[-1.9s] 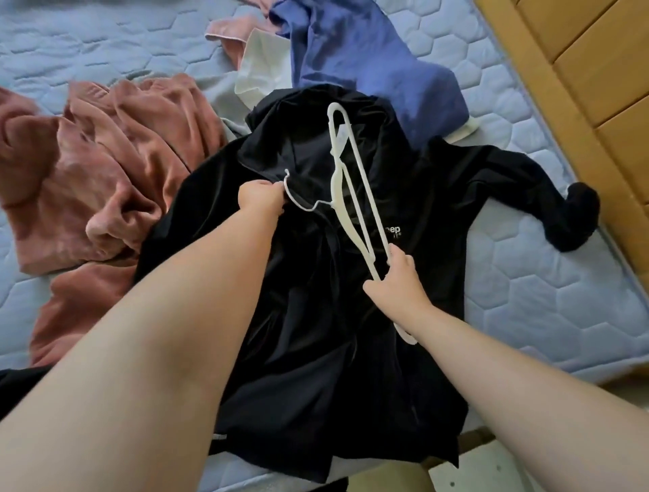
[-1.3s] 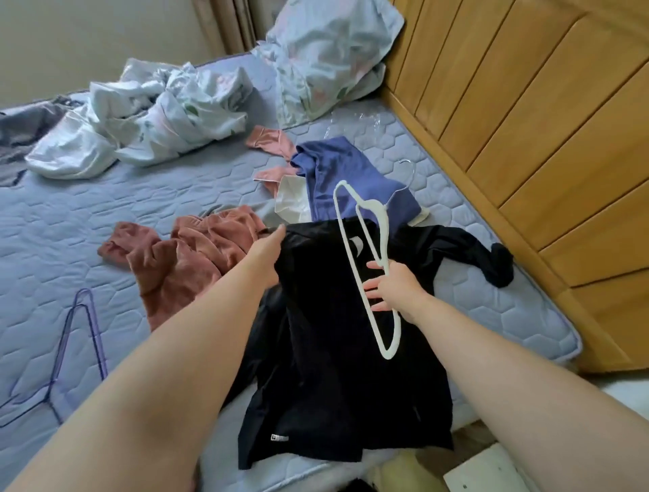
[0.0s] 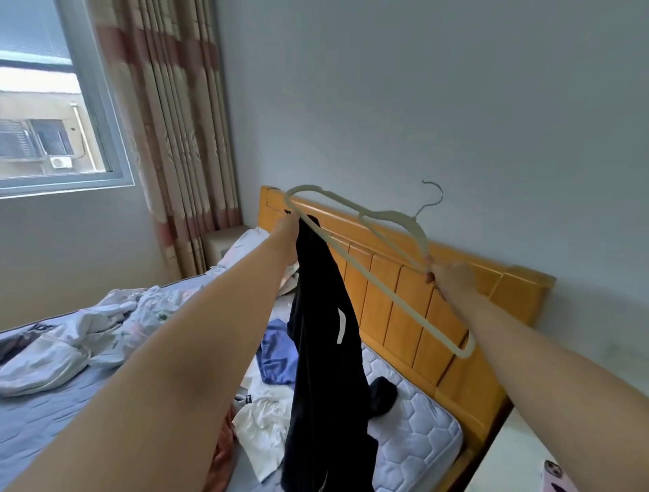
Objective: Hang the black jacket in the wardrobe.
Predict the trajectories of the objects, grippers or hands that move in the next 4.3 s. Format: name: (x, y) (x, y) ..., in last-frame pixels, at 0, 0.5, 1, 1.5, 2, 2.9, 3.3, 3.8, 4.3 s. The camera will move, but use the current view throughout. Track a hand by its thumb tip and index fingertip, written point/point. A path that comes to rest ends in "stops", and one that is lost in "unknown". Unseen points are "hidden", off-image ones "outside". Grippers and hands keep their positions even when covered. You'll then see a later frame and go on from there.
black jacket: (327, 375) (310, 353) (316, 347) (323, 341) (310, 305) (318, 327) (335, 328) (352, 333) (341, 329)
cream clothes hanger: (387, 243) (399, 271) (377, 265) (367, 262) (358, 226) (400, 251) (431, 250) (461, 250) (448, 270)
left hand: (302, 216)/(311, 222) (304, 214)/(282, 195) (342, 198)/(343, 215) (344, 226)/(354, 235) (308, 196)/(306, 183) (345, 226)/(336, 225) (308, 269)/(314, 255) (298, 233)/(300, 241) (336, 232)/(334, 244)
right hand: (424, 252)/(427, 280) (432, 286)/(437, 307) (406, 274)/(403, 301) (380, 265)/(385, 287) (386, 229)/(389, 257) (355, 222)/(357, 218) (388, 226)/(394, 230) (407, 240)/(412, 242) (408, 227)/(410, 235)

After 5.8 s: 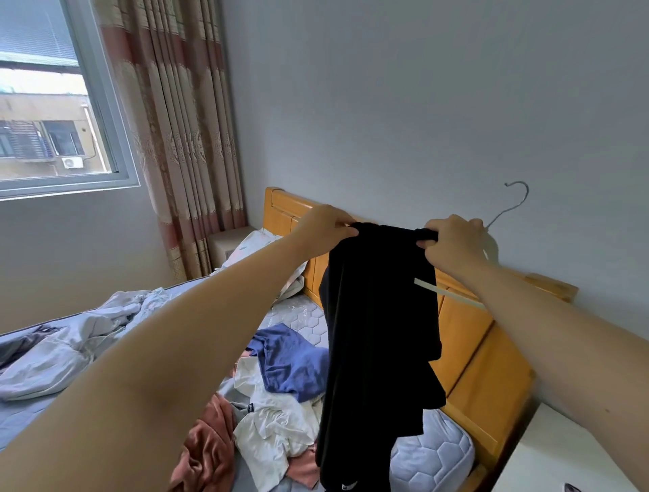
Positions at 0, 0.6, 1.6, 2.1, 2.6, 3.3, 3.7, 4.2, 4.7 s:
black jacket: (377, 350) (374, 356) (349, 356) (343, 350) (343, 354) (329, 352) (337, 367) (346, 381) (340, 391)
cream clothes hanger: (479, 272) (481, 255) (443, 240) (432, 224) (380, 219) (395, 199) (340, 232) (331, 258) (341, 295)
left hand: (351, 230)/(349, 236) (345, 224)/(348, 235) (350, 237)/(347, 239) (351, 229)/(347, 237) (310, 239)/(308, 248) (323, 228)/(318, 235) (276, 255)/(274, 259) (267, 278)/(260, 288) (272, 293)/(259, 300)
right hand: (425, 233)/(423, 235) (417, 237)/(421, 246) (379, 229)/(385, 226) (400, 307)/(398, 278) (415, 263)/(416, 276) (355, 326)/(354, 322) (411, 284)/(423, 301) (426, 280)/(433, 290) (424, 253)/(434, 258)

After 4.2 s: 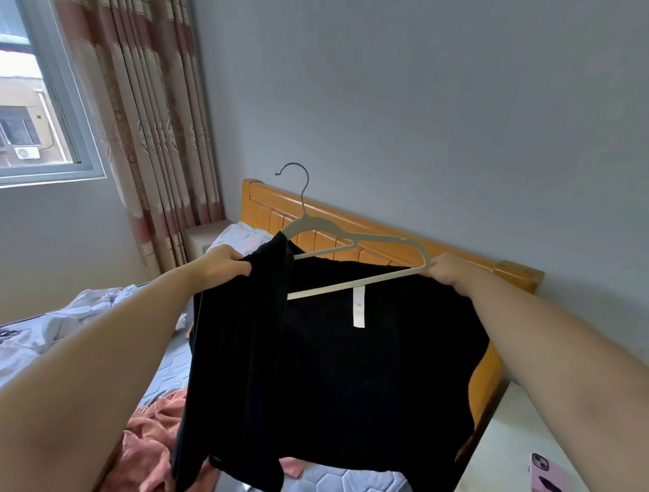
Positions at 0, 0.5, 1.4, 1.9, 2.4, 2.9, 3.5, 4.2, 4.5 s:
black jacket: (330, 370) (324, 380) (343, 362) (339, 354) (342, 349) (341, 355) (337, 355) (353, 364) (369, 379)
cream clothes hanger: (312, 249) (323, 286) (354, 293) (348, 251) (343, 248) (355, 256) (341, 244) (370, 276) (372, 287)
left hand: (247, 270)/(240, 281) (252, 285)/(240, 293) (290, 271)/(279, 284) (280, 257)/(278, 268) (320, 244)/(318, 247) (327, 249)/(330, 248) (309, 240)/(311, 237) (335, 259)/(345, 254) (344, 270)/(350, 266)
right hand: (407, 268)/(413, 278) (404, 242)/(414, 246) (401, 195)/(407, 197) (385, 245)/(386, 244) (377, 229)/(380, 239) (396, 205)/(393, 210) (390, 216)/(375, 214) (375, 249)/(375, 264) (372, 281)/(365, 287)

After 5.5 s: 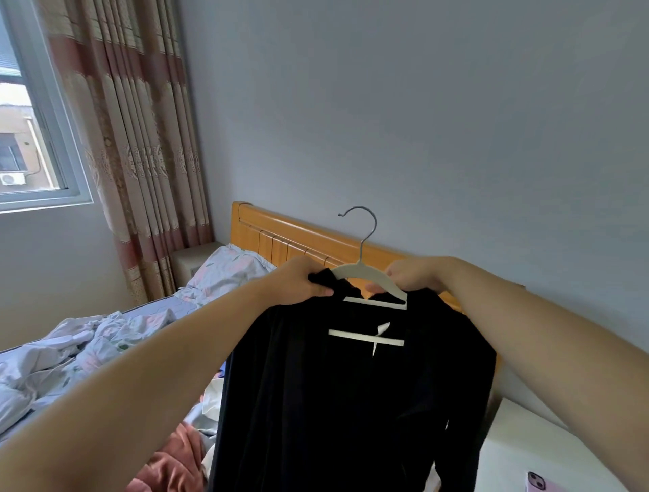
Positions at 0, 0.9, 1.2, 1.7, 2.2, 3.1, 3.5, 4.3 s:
black jacket: (350, 391) (347, 374) (342, 369) (357, 371) (347, 383) (320, 373) (331, 367) (340, 370)
cream clothes hanger: (365, 296) (353, 275) (354, 262) (357, 262) (356, 285) (341, 276) (336, 261) (344, 276)
left hand: (330, 287)/(332, 289) (315, 268)/(319, 228) (292, 239)/(308, 235) (330, 240)/(332, 242) (319, 262)/(317, 269) (310, 266)/(307, 267) (306, 249)/(306, 248) (314, 261)/(315, 260)
right hand: (365, 291)/(381, 305) (374, 256)/(371, 263) (377, 260)/(379, 257) (376, 261)/(382, 262) (370, 261)/(365, 253) (376, 251)/(382, 256) (378, 213)/(375, 225) (377, 218)/(385, 230)

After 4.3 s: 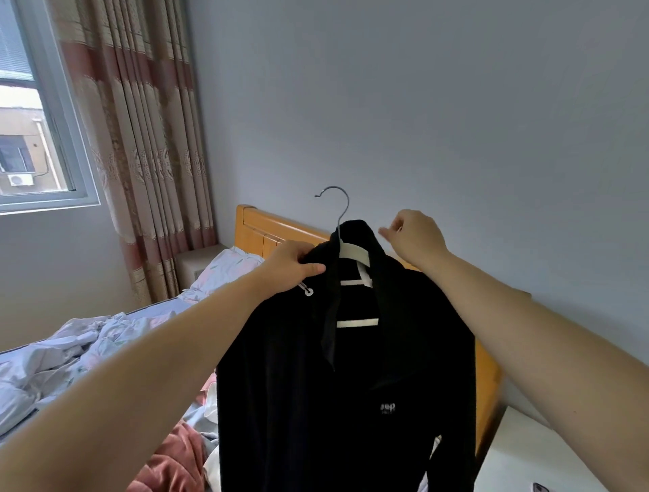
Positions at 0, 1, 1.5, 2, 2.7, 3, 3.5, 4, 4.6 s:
black jacket: (345, 375) (331, 357) (352, 366) (376, 370) (384, 374) (384, 380) (358, 360) (350, 344) (351, 357)
cream clothes hanger: (350, 281) (342, 274) (354, 274) (366, 260) (379, 267) (371, 273) (374, 242) (358, 233) (371, 248)
left hand: (320, 265)/(322, 265) (313, 260)/(320, 258) (320, 255)/(327, 266) (330, 244)/(313, 247) (323, 237)/(327, 234) (338, 265)/(342, 261) (338, 232)/(338, 234) (323, 220)/(323, 218) (337, 234)/(334, 227)
right hand: (383, 224)/(391, 236) (369, 241)/(376, 228) (368, 271)/(370, 267) (400, 249)/(399, 250) (408, 257)/(405, 258) (398, 263)/(396, 260) (434, 219)/(445, 230) (410, 286)/(409, 286) (403, 238)/(407, 244)

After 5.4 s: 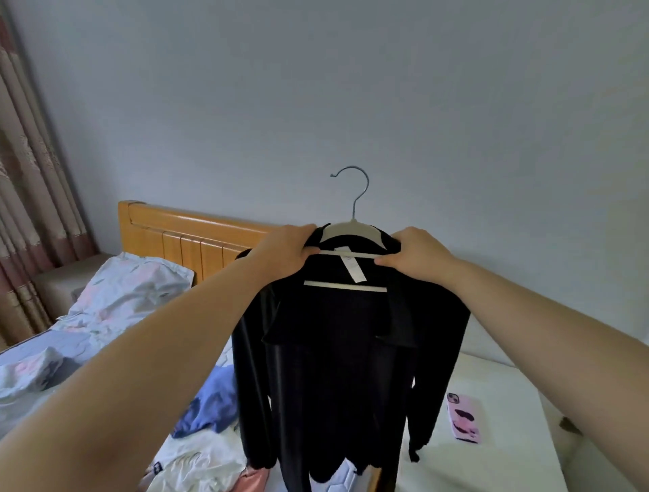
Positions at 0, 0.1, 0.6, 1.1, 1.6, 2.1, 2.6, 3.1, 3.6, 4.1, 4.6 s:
black jacket: (340, 355) (346, 360) (460, 489) hidden hidden hidden hidden hidden hidden hidden hidden
cream clothes hanger: (350, 253) (364, 256) (539, 330) hidden hidden hidden hidden hidden hidden hidden hidden
left hand: (316, 244)/(311, 238) (330, 246)/(325, 240) (479, 297)/(463, 283) unknown
right hand: (372, 258)/(378, 259) (388, 263)/(397, 266) (591, 354)/(628, 375) unknown

